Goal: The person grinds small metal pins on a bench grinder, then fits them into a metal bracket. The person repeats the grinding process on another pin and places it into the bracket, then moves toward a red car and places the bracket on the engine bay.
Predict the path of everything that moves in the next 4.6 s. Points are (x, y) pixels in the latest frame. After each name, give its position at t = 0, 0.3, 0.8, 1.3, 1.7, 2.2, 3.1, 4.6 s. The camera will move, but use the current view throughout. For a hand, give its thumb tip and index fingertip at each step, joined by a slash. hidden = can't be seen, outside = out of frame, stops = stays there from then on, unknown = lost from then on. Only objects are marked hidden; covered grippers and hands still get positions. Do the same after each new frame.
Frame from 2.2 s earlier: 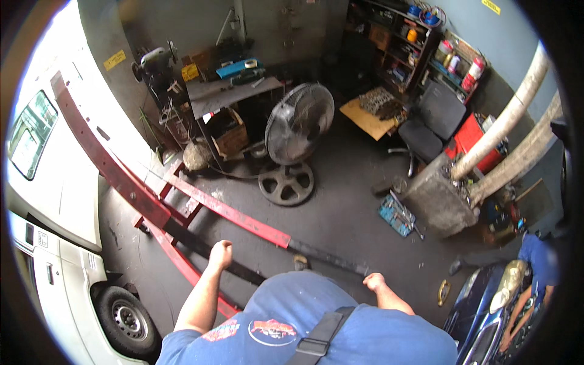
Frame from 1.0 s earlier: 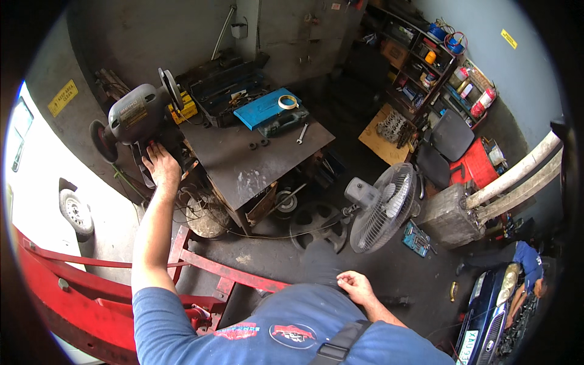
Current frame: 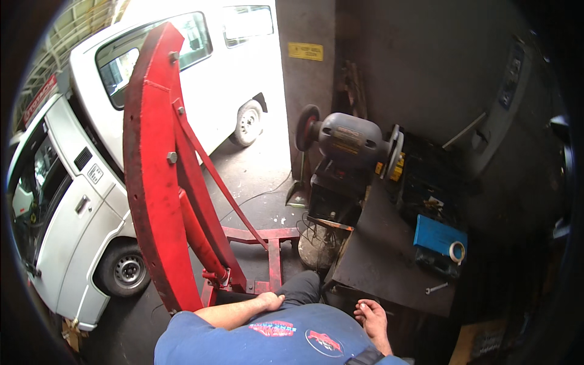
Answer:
small metal pin: hidden hidden hidden hidden hidden (363, 263) (349, 243) (371, 205)
left hand: (285, 297)/(273, 300) (289, 299)/(286, 297) (314, 356)/(348, 358) (382, 281)/(361, 285) (370, 283)/(380, 290) (359, 268)/(363, 258) (344, 244)/(349, 239) (370, 209)/(371, 204)
right hand: (362, 304)/(360, 302) (364, 291)/(362, 289) (363, 317)/(360, 316) (359, 309)/(356, 308) (382, 325)/(381, 325) (362, 267)/(361, 263) (349, 249)/(352, 245) (372, 215)/(369, 209)

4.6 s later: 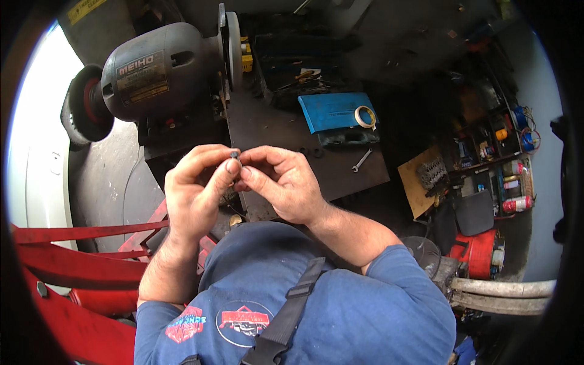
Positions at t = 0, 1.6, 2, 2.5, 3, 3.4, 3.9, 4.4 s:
small metal pin: (235, 156) (233, 103) (234, 101) (234, 100) (233, 101) (233, 99) (235, 108) (231, 101)
left hand: (236, 164)/(234, 153) (226, 106)/(229, 110) (226, 105)/(228, 108) (227, 105)/(228, 109) (227, 105)/(228, 110) (228, 103)/(229, 107) (231, 111)/(229, 113) (227, 105)/(229, 112)
right hand: (245, 172)/(234, 162) (241, 102)/(236, 107) (242, 98)/(236, 104) (243, 97)/(238, 104) (242, 97)/(237, 104) (242, 98)/(236, 104) (245, 107)/(238, 106) (241, 98)/(232, 104)

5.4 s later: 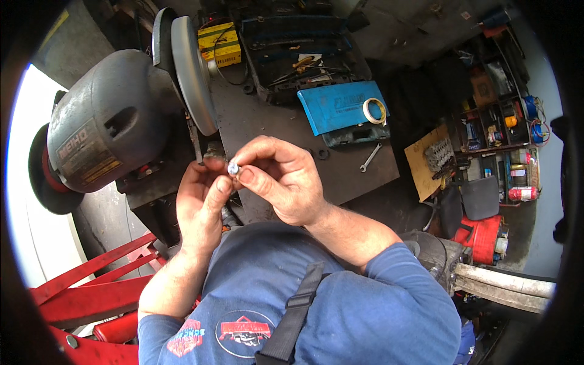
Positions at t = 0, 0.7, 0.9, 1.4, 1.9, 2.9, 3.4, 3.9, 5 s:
small metal pin: (234, 170) (247, 193) (246, 196) (235, 198) (229, 160) (218, 137) (219, 137) (222, 135) (222, 145)
left hand: (224, 179)/(216, 163) (239, 203)/(233, 187) (233, 205)/(226, 191) (222, 201)/(226, 191) (210, 171)/(221, 174) (208, 144)/(224, 142) (210, 139)/(219, 140) (215, 138)/(223, 135) (214, 154)/(217, 151)
right hand: (242, 174)/(235, 163) (254, 205)/(256, 194) (252, 203)/(252, 191) (247, 206)/(241, 197) (241, 165)/(237, 153) (230, 141)/(230, 132) (228, 135)/(228, 136) (227, 131)/(225, 139) (233, 154)/(228, 138)

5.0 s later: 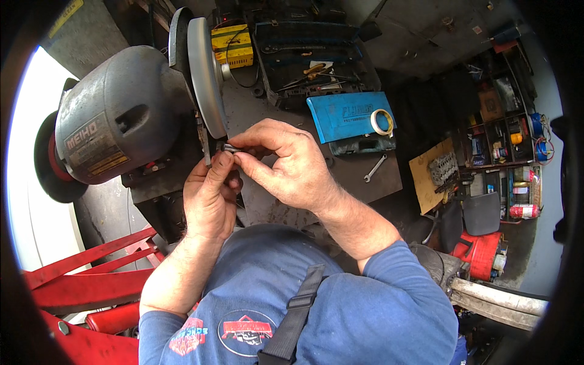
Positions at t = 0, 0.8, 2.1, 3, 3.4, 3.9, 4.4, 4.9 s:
small metal pin: (231, 148) (230, 141) (232, 151) (223, 143) (226, 141) (250, 190) (254, 207) (253, 208)
left hand: (222, 156)/(225, 153) (224, 145)/(225, 143) (221, 160)/(233, 157) (218, 153)/(225, 147) (221, 152)/(227, 146) (241, 220)/(228, 191) (240, 218)/(239, 198) (238, 218)/(241, 202)
right hand: (241, 157)/(237, 142) (237, 136)/(236, 149) (241, 153)/(231, 156) (233, 140)/(223, 143) (234, 140)/(224, 145) (258, 195)/(252, 179) (265, 210)/(259, 195) (266, 207)/(251, 195)

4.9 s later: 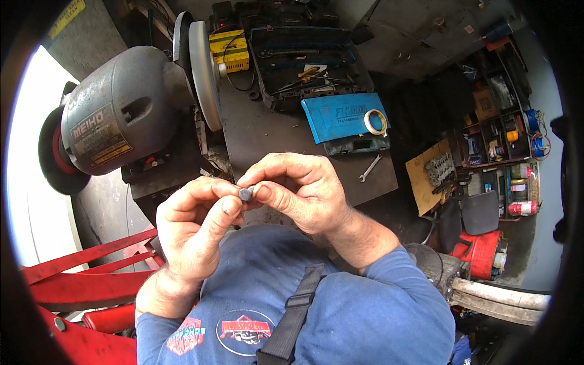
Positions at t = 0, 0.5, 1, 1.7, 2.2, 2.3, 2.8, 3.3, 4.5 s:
small metal pin: (245, 194) (234, 152) (225, 135) (225, 134) (226, 135) (226, 135) (239, 159) (228, 147) (222, 136)
left hand: (231, 203)/(235, 189) (220, 160)/(227, 152) (215, 147)/(224, 145) (214, 146)/(227, 144) (217, 146)/(225, 140) (217, 147)/(225, 140) (229, 168)/(234, 153) (216, 156)/(217, 155) (213, 147)/(214, 147)
right hand: (258, 193)/(244, 182) (239, 164)/(240, 149) (234, 146)/(234, 131) (234, 137)/(231, 131) (234, 128)/(231, 135) (234, 126)/(232, 136) (248, 161)/(242, 148) (236, 153)/(229, 149) (231, 136)/(223, 139)

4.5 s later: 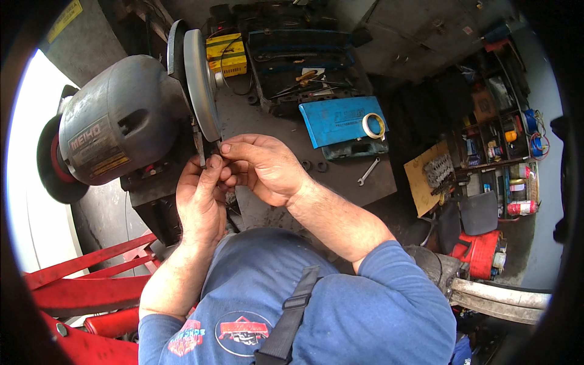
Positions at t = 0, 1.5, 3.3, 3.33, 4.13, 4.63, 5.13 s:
small metal pin: (220, 145) (234, 178) (222, 149) (222, 149) (244, 165) (253, 195) (246, 197)
left hand: (211, 157)/(213, 155) (226, 186)/(232, 174) (211, 156)/(224, 153) (211, 156)/(224, 153) (231, 180)/(241, 165) (237, 202)/(243, 179) (234, 209)/(243, 180)
right hand: (230, 145)/(221, 148) (244, 188)/(240, 171) (233, 154)/(233, 142) (233, 154)/(233, 142) (252, 178)/(257, 159) (260, 210)/(265, 190) (259, 210)/(257, 197)

